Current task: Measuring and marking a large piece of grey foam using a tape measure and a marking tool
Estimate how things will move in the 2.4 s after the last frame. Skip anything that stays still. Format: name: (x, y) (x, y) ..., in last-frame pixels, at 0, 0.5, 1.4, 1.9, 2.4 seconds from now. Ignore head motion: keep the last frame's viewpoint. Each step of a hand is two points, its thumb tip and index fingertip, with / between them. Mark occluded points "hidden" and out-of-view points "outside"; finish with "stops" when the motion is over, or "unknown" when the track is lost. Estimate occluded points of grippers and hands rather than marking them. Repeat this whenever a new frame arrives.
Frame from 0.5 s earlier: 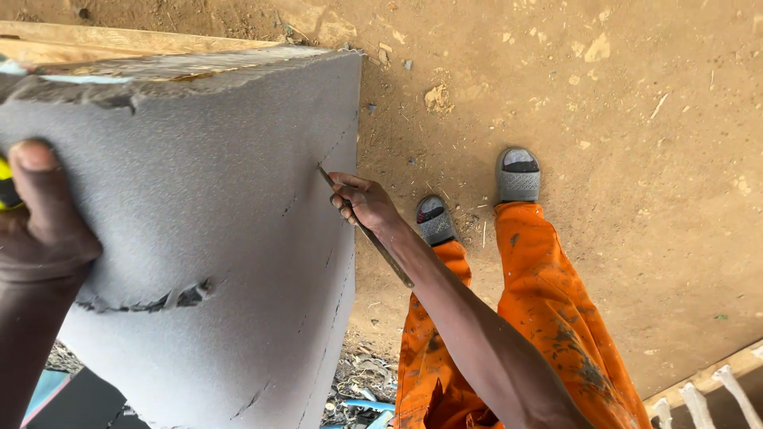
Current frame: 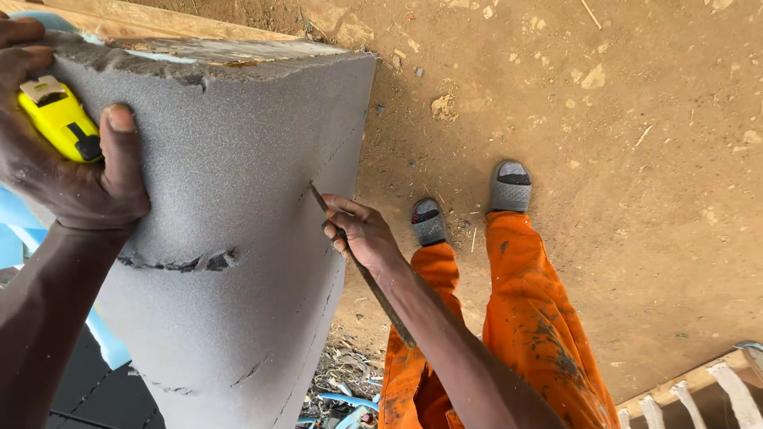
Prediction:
large grey foam sheet: (227, 226) (211, 244) (170, 275) hidden hidden
thin metal marking blade: (362, 265) (333, 338) (365, 362) (405, 344) (533, 413)
left hand: (114, 115)/(52, 55) (118, 120)/(52, 64) (108, 119)/(53, 81) unknown
right hand: (329, 214)/(321, 200) (299, 259)/(290, 238) (329, 298)/(321, 267) (364, 304)/(364, 300) (480, 382)/(481, 366)

